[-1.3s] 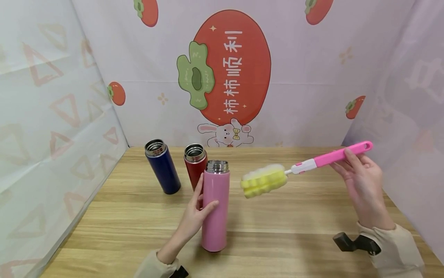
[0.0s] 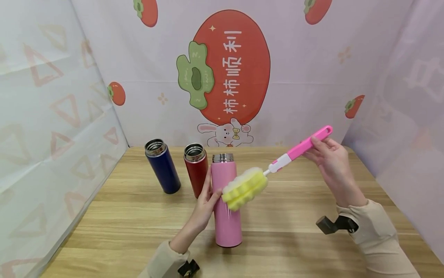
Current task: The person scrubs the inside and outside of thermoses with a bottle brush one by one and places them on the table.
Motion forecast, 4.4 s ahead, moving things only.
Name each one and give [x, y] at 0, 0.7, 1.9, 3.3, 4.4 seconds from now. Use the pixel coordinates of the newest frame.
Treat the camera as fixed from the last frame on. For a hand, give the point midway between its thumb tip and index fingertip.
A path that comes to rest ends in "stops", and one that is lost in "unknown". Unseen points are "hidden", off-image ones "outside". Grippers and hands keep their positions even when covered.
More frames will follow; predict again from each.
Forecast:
yellow sponge bottle brush with pink handle: [280, 164] [270, 191] [283, 148] [281, 154] [274, 191]
right hand: [314, 138] [295, 160] [319, 127] [317, 130] [296, 156]

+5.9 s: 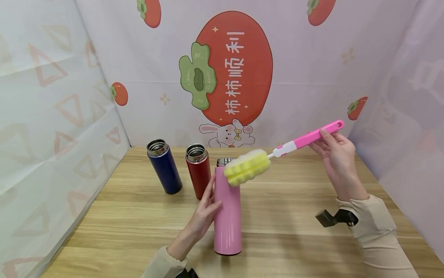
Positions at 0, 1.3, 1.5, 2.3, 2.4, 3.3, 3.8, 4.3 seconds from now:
pink thermos: [228, 208] [228, 205] [227, 204] [225, 199] [225, 199] [227, 205] [228, 209] [227, 210]
yellow sponge bottle brush with pink handle: [285, 149] [287, 153] [284, 160] [277, 187] [276, 191] [282, 165] [287, 153] [289, 149]
right hand: [323, 130] [325, 130] [320, 135] [303, 154] [302, 156] [315, 138] [325, 130] [330, 128]

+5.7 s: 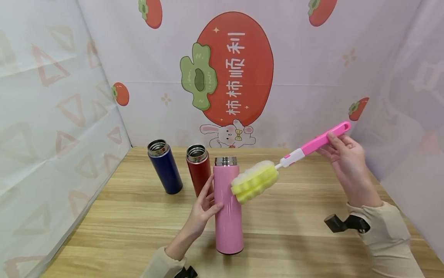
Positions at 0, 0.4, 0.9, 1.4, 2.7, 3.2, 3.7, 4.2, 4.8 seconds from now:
pink thermos: [228, 206] [229, 206] [228, 202] [227, 202] [226, 209] [220, 201] [211, 190] [203, 182] [203, 179]
yellow sponge bottle brush with pink handle: [292, 158] [286, 172] [279, 192] [276, 198] [290, 154] [296, 161] [295, 179] [290, 189] [281, 191]
left hand: [218, 189] [219, 188] [218, 186] [218, 186] [218, 193] [210, 188] [198, 179] [186, 173] [186, 170]
right hand: [331, 133] [319, 143] [305, 158] [301, 162] [329, 135] [336, 144] [334, 162] [326, 170] [315, 174]

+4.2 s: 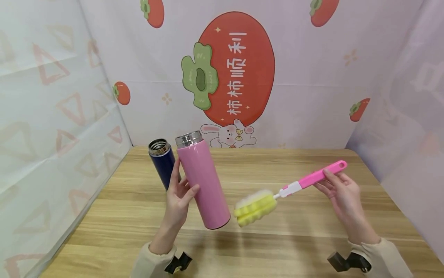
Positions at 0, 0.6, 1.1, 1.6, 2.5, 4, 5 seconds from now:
pink thermos: [204, 181] [204, 178] [206, 173] [203, 171] [201, 179] [222, 176] [236, 173]
yellow sponge bottle brush with pink handle: [291, 189] [282, 191] [268, 194] [269, 198] [280, 192] [280, 209] [284, 214]
left hand: [187, 172] [188, 169] [189, 166] [189, 167] [184, 174] [215, 174] [233, 166]
right hand: [327, 171] [316, 174] [302, 177] [302, 180] [314, 177] [315, 191] [320, 198]

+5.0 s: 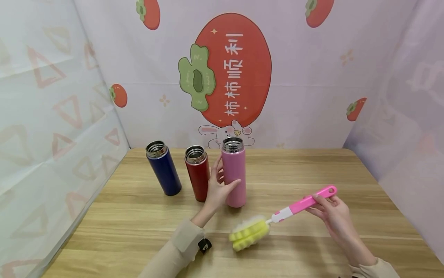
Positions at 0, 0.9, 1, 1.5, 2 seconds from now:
yellow sponge bottle brush with pink handle: [282, 215] [275, 212] [273, 212] [270, 211] hidden
right hand: [318, 197] [311, 198] [310, 198] [306, 199] unknown

